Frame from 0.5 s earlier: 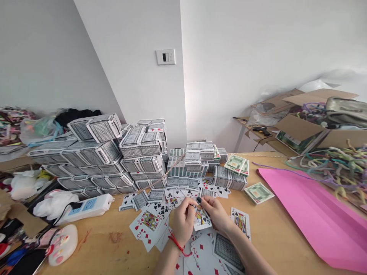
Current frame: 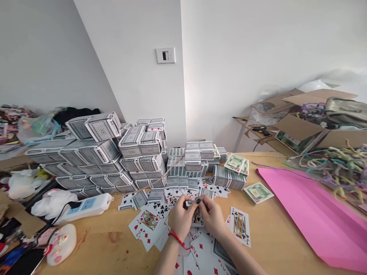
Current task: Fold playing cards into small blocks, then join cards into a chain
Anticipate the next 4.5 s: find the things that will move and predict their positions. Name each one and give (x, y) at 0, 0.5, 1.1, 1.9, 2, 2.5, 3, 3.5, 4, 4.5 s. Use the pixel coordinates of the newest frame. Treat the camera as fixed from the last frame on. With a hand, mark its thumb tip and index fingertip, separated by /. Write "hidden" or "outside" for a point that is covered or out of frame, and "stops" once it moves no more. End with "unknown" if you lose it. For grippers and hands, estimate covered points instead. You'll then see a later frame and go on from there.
jack playing cards with gray patterned backs: (197, 214) (196, 212) (194, 206) (196, 202) (196, 203) (196, 210) (192, 209) (195, 202) (195, 203) (192, 204)
left hand: (196, 202)/(193, 204) (191, 199)/(191, 207) (187, 195)/(189, 204) (189, 200)/(190, 202) (189, 200)/(191, 201) (188, 202)/(193, 201) (183, 194)/(189, 191) (189, 198)/(195, 198) (189, 199)/(194, 199) (187, 198)/(187, 205)
right hand: (199, 201)/(197, 207) (199, 200)/(196, 205) (202, 196)/(201, 203) (204, 194)/(200, 185) (204, 195)/(198, 189) (198, 200)/(198, 205) (199, 200)/(200, 207) (204, 196)/(202, 202) (204, 198)/(202, 204) (201, 199)/(200, 203)

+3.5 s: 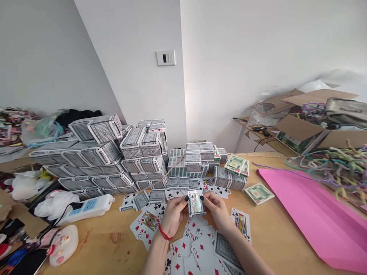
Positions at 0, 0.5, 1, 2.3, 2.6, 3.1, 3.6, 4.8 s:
jack playing cards with gray patterned backs: (196, 202) (195, 204) (193, 205) (196, 208) (193, 212) (193, 214) (194, 211) (200, 207)
left hand: (190, 199)/(195, 198) (190, 200)/(195, 200) (187, 199)/(187, 205) (186, 203)/(189, 204) (185, 205)/(190, 207) (188, 207)/(194, 209) (193, 200)/(188, 209) (192, 202)/(197, 197)
right hand: (204, 197)/(203, 202) (205, 198)/(203, 204) (201, 200)/(200, 204) (201, 202)/(202, 203) (201, 204)/(199, 204) (196, 202)/(199, 213) (198, 202)/(196, 208) (202, 196)/(193, 200)

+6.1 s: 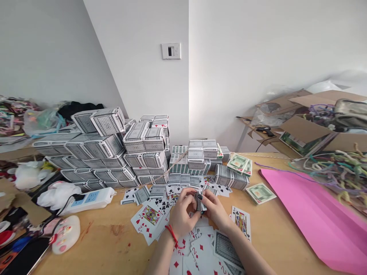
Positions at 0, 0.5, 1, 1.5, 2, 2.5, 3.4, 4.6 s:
jack playing cards with gray patterned backs: (200, 202) (199, 200) (198, 199) (199, 199) (200, 199) (203, 195) (200, 196) (198, 196)
left hand: (197, 212)/(196, 211) (198, 209)/(196, 190) (196, 209)/(197, 190) (196, 207)/(200, 192) (197, 209)/(201, 192) (194, 196)/(198, 198) (203, 212)/(201, 195) (195, 205)/(195, 189)
right hand: (201, 196)/(204, 201) (203, 194)/(202, 199) (202, 195)/(200, 187) (202, 200)/(201, 191) (200, 201)/(201, 189) (198, 204)/(204, 185) (206, 197)/(203, 182) (203, 194)/(198, 190)

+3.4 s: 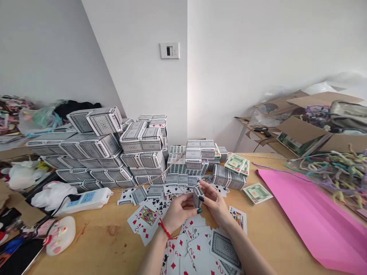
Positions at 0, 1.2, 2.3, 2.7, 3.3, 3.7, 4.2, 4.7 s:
left hand: (200, 213)/(199, 196) (192, 205)/(193, 189) (189, 203)/(189, 185) (188, 202)/(188, 186) (187, 203)/(191, 186) (188, 205)/(194, 190) (189, 202)/(190, 186) (195, 208)/(195, 188)
right hand: (203, 197)/(201, 182) (200, 194)/(195, 190) (200, 195)/(195, 203) (200, 194)/(194, 202) (201, 194)/(196, 189) (202, 194)/(199, 195) (198, 199)/(196, 191) (199, 196)/(202, 202)

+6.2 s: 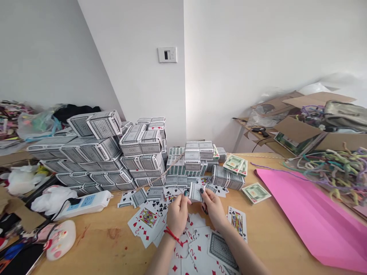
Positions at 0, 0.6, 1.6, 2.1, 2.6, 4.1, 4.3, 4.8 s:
two of diamonds playing card: (204, 260) (201, 252) (194, 204) (184, 191) (181, 190) (190, 197) stops
two of diamonds playing card: hidden hidden (197, 235) (193, 231) (196, 202) (200, 195) stops
left hand: (186, 196)/(189, 206) (181, 193)/(186, 200) (187, 196)/(189, 207) (182, 192)/(179, 201) (178, 191)/(177, 198) (186, 195)/(184, 203) stops
right hand: (202, 190)/(202, 199) (194, 247)/(187, 213) (199, 200)/(202, 200) (196, 251)/(189, 213) (202, 197)/(204, 202) (197, 197)/(196, 201) stops

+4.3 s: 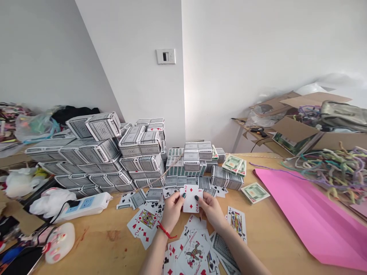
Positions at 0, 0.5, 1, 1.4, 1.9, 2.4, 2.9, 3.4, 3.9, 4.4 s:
left hand: (186, 197)/(184, 204) (186, 197)/(186, 206) (184, 195)/(189, 195) (187, 197)/(193, 196) (190, 197)/(193, 193) (190, 199)/(191, 196) (187, 196)/(188, 201) (184, 196)/(185, 202) (185, 196)/(186, 211) (186, 198)/(189, 202)
right hand: (197, 196)/(197, 203) (196, 197)/(197, 203) (198, 196)/(197, 201) (198, 197)/(199, 205) (198, 197)/(199, 205) (198, 198)/(200, 205) (196, 198)/(200, 207) (193, 202)/(197, 210) (192, 202)/(197, 211) (193, 201)/(195, 208)

